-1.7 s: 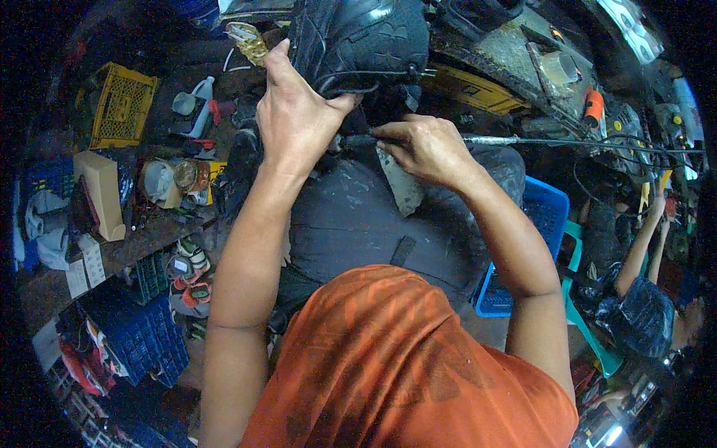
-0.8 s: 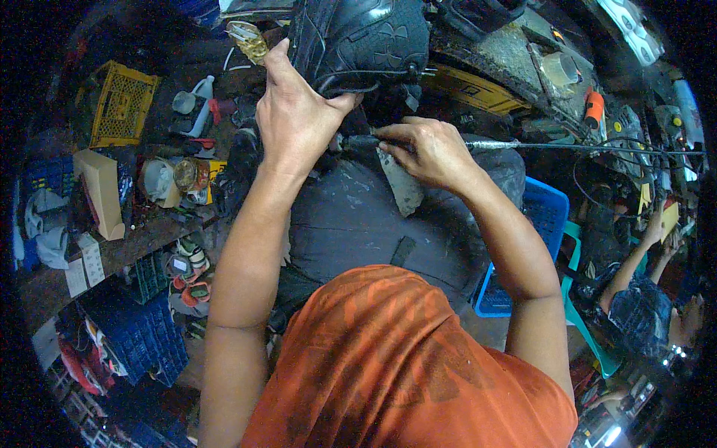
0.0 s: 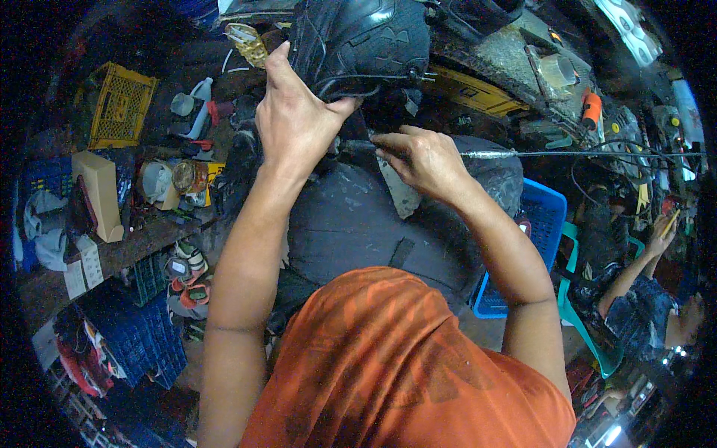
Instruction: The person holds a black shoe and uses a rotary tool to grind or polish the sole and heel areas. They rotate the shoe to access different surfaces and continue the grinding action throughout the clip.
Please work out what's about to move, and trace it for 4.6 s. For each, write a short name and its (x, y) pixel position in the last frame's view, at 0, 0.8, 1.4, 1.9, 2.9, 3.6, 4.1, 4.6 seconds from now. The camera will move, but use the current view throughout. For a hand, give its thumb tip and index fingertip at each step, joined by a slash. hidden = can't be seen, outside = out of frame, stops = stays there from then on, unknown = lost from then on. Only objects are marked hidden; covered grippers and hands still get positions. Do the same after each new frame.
black shoe: (355, 54) (356, 56) (359, 55) (360, 55) (362, 55) (351, 85) (362, 89) (364, 88)
flexible-shaft rotary tool: (394, 149) (395, 150) (394, 133) (396, 133) (395, 133) (377, 159) (376, 151) (376, 152)
left hand: (349, 98)/(280, 47) (349, 97)/(282, 45) (349, 91)/(285, 39) (352, 91)/(286, 39) (352, 89)/(293, 37) (340, 108)/(302, 60) (347, 109)/(318, 53) (349, 108)/(318, 60)
right hand: (383, 154)/(378, 139) (382, 152)/(379, 139) (381, 136)/(378, 123) (385, 137)/(379, 125) (380, 138)/(377, 125) (366, 167)/(359, 151) (361, 158)/(355, 145) (359, 161)/(351, 147)

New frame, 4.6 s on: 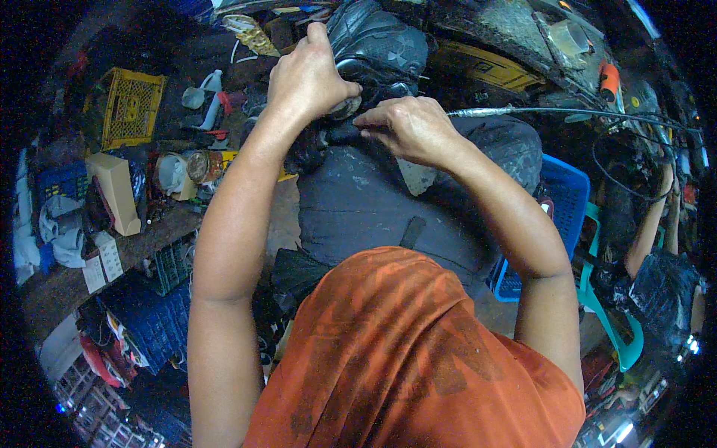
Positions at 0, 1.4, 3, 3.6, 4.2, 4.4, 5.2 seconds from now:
black shoe: (366, 64) (365, 63) (365, 60) (364, 59) (354, 30) (357, 30) (346, 34)
left hand: (353, 85)/(316, 40) (353, 84)/(317, 30) (352, 82)/(314, 35) (350, 82)/(313, 34) (337, 72)/(285, 15) (338, 74)/(275, 14) (331, 80)/(259, 26)
right hand: (367, 137)/(358, 124) (367, 136)/(361, 124) (367, 134)/(363, 120) (368, 144)/(364, 130) (371, 140)/(364, 124) (381, 133)/(374, 114) (375, 134)/(375, 119)

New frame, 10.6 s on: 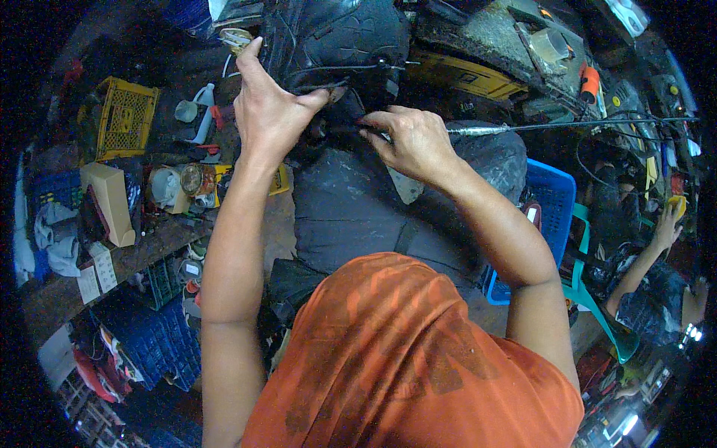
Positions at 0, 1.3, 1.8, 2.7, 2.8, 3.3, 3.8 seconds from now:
flexible-shaft rotary tool: (379, 131) (380, 131) (380, 127) (382, 126) (386, 124) (395, 131) (384, 131)
right hand: (367, 136)/(368, 125) (370, 140)/(362, 125) (372, 136)/(369, 123) (372, 133)/(367, 118) (374, 131)/(370, 116) (384, 136)/(380, 122) (371, 139)/(366, 124)

